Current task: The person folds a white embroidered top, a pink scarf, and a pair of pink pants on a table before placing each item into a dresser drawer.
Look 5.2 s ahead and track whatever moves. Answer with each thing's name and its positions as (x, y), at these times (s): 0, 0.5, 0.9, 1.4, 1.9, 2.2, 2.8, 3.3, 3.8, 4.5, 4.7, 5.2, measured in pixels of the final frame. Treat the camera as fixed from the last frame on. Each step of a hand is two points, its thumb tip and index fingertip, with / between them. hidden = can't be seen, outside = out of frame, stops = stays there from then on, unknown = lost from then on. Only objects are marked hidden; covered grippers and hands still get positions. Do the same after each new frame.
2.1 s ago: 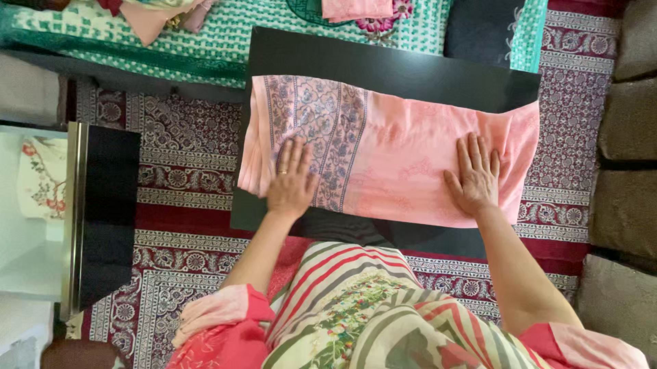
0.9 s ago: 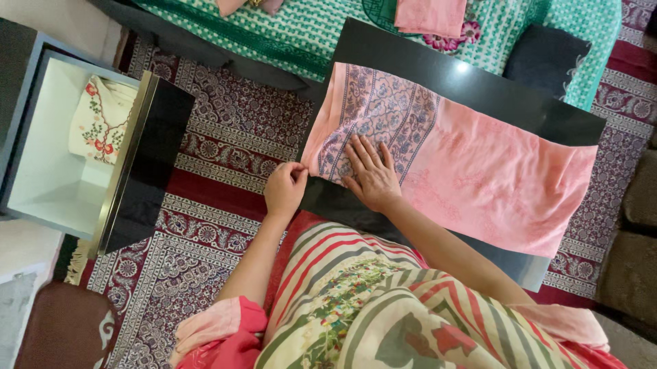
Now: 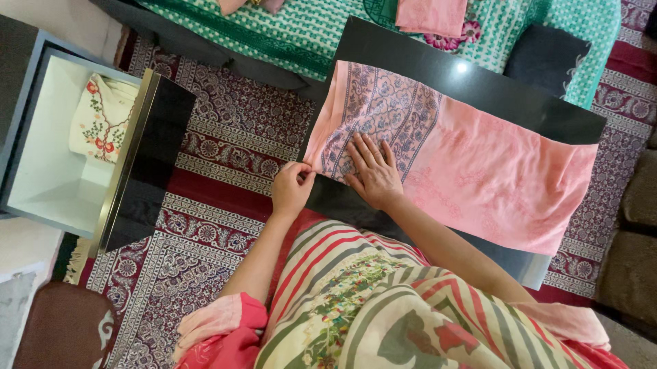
pink scarf with blue patterned border: (451, 159) (451, 160) (451, 160) (448, 161) (447, 161) (447, 162) (448, 158) (455, 157) (461, 156) (457, 153) (445, 144) (451, 148)
left hand: (312, 173)/(308, 172) (299, 158)/(296, 157) (317, 110)/(314, 111) (329, 83)/(325, 86) (329, 69)/(324, 73) (336, 72)/(331, 76) (336, 62)/(331, 55) (374, 127)/(375, 93) (372, 123)/(372, 84) (409, 157)/(421, 115) (390, 143)/(399, 100) (378, 130)/(387, 85)
right hand: (346, 176)/(351, 142) (348, 176)/(351, 143) (346, 177)/(350, 144) (347, 178)/(350, 145) (347, 178)/(350, 145) (347, 178)/(350, 145) (347, 177)/(349, 144) (411, 140)/(428, 112) (458, 141)/(490, 121) (450, 156)/(488, 133) (427, 147)/(464, 124) (425, 143)/(458, 118)

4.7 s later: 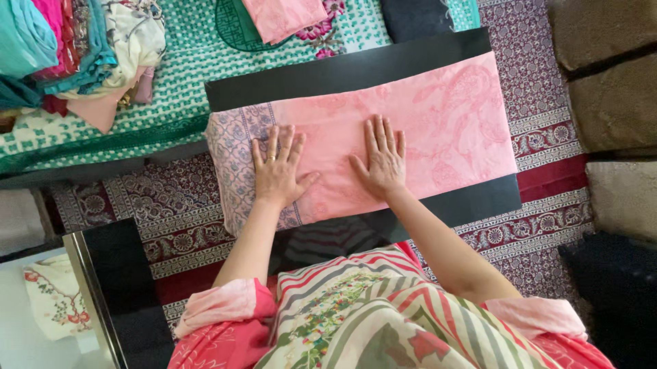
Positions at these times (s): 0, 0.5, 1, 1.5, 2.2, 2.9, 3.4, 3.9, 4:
pink scarf with blue patterned border: (364, 151) (374, 146) (375, 148) (380, 146) (393, 151) (389, 155) (389, 155) (372, 163) (367, 162)
left hand: (318, 174)/(301, 132) (300, 168)/(283, 125) (349, 168)/(340, 126) (325, 170)/(314, 125) (361, 150)/(352, 112) (426, 166)/(426, 128) (405, 131)/(398, 99) (383, 117)/(373, 100) (380, 124)/(367, 108)
right hand: (351, 159)/(371, 121) (349, 154)/(364, 116) (395, 149)/(416, 110) (375, 156)/(390, 116) (482, 119)/(510, 93) (454, 149)/(470, 116) (478, 160)/(495, 138) (462, 207)/(453, 208) (454, 204)/(444, 206)

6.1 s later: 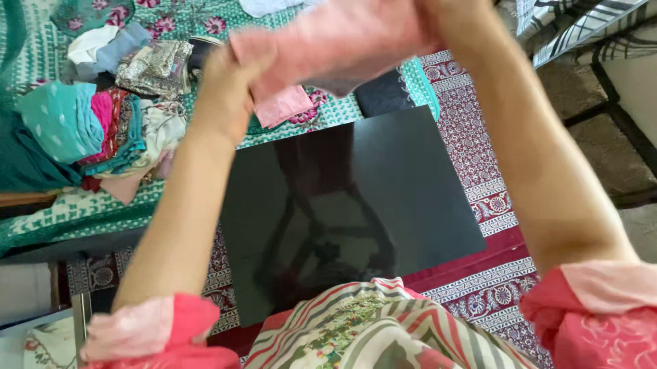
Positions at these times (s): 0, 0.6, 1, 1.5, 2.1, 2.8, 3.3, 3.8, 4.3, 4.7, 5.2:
pink scarf with blue patterned border: (344, 43) (335, 182) (340, 201) (344, 219) (351, 216) (361, 220) (359, 251) (369, 354) outside outside outside
left hand: (274, 63)/(272, 38) (321, 242)/(317, 242) (326, 271)/(321, 269) (332, 302)/(326, 294) (307, 244)/(296, 249) (333, 219)/(334, 206) (338, 325)/(325, 309) outside outside outside outside
right hand: (412, 11)/(399, 17) (393, 220)/(391, 225) (399, 247)/(395, 245) (402, 273)/(402, 276) (391, 202)/(390, 194) (386, 214)/(378, 207) (416, 292)/(404, 284) outside outside outside outside

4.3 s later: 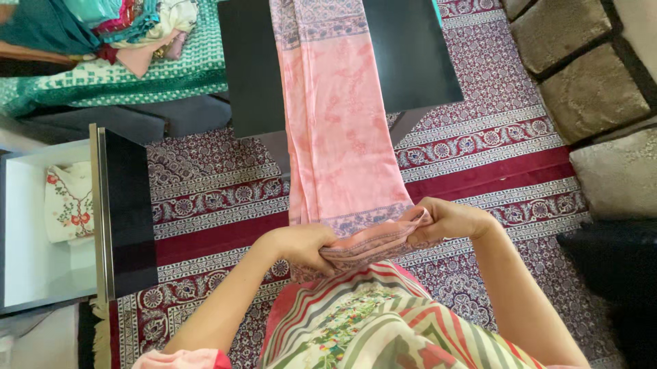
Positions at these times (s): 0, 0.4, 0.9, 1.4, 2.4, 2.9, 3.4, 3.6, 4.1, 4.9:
pink scarf with blue patterned border: (339, 141) (333, 159) (333, 163) (342, 107) (336, 67) (333, 69) (338, 68) (334, 72) (340, 52) (339, 47)
left hand: (328, 278)/(333, 261) (326, 303)/(332, 284) (329, 309)/(339, 292) (304, 179)/(309, 154) (313, 70)/(294, 43) (339, 130)/(329, 98) (370, 110)/(354, 80) (384, 107)/(364, 79) (330, 105)/(340, 76) (367, 83)/(377, 94)
right hand: (410, 244)/(398, 240) (411, 270)/(398, 263) (414, 276)/(401, 269) (443, 142)/(427, 129) (367, 46)/(373, 19) (382, 87)/(398, 72) (361, 45)/(357, 18) (348, 34)/(336, 13) (398, 45)/(395, 30) (417, 41)/(417, 39)

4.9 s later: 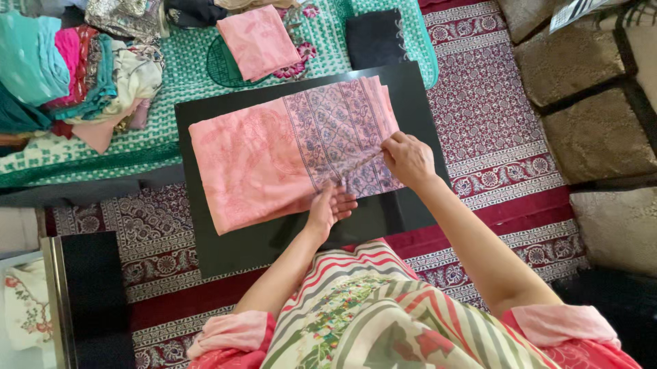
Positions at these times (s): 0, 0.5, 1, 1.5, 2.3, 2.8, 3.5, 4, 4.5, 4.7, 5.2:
left hand: (333, 187)/(346, 194) (295, 184)/(307, 179) (294, 189)/(307, 184) (268, 202)/(275, 200) (260, 217)/(268, 218) (279, 218)/(282, 227) (323, 197)/(305, 157) (323, 198)/(305, 157) (321, 193)/(298, 158) (274, 180)/(245, 161) (230, 187)/(208, 183)
right hand: (385, 155)/(385, 152) (394, 186)/(394, 183) (403, 148)/(388, 148) (389, 140)/(387, 142) (395, 158)/(395, 153) (399, 141)/(411, 135) (388, 90)/(394, 93) (317, 144)/(324, 112) (341, 128)/(357, 98) (309, 150)/(319, 118) (290, 163)/(294, 135)

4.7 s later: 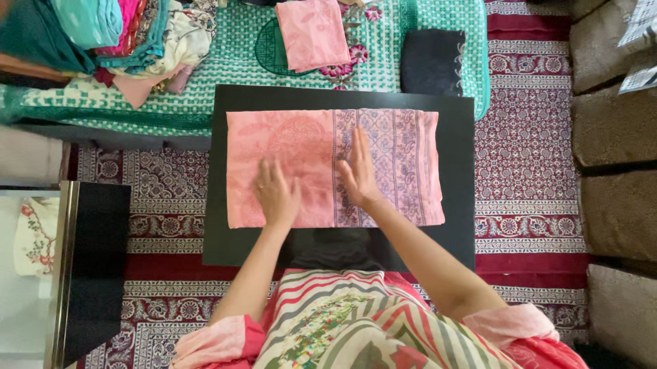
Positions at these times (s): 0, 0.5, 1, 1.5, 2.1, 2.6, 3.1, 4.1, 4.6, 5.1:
pink scarf with blue patterned border: (335, 169) (334, 165) (379, 163) (390, 168) (397, 168) (397, 166) (398, 167) (398, 171) stops
left hand: (297, 180)/(273, 155) (251, 176)/(230, 165) (390, 180)/(370, 140) (348, 174)/(343, 166) (349, 180)/(345, 175) (362, 207)/(337, 176) (355, 211)/(339, 177) (357, 232)/(355, 228) (387, 154)/(384, 126) (386, 159)/(374, 122)
right hand: (341, 161)/(359, 130) (318, 169)/(329, 141) (432, 153)/(397, 152) (427, 156)/(419, 144) (443, 182)/(440, 178) (441, 206)/(442, 196) (441, 217)/(457, 199) (439, 234)/(441, 230) (394, 155)/(402, 129) (391, 156)/(397, 125)

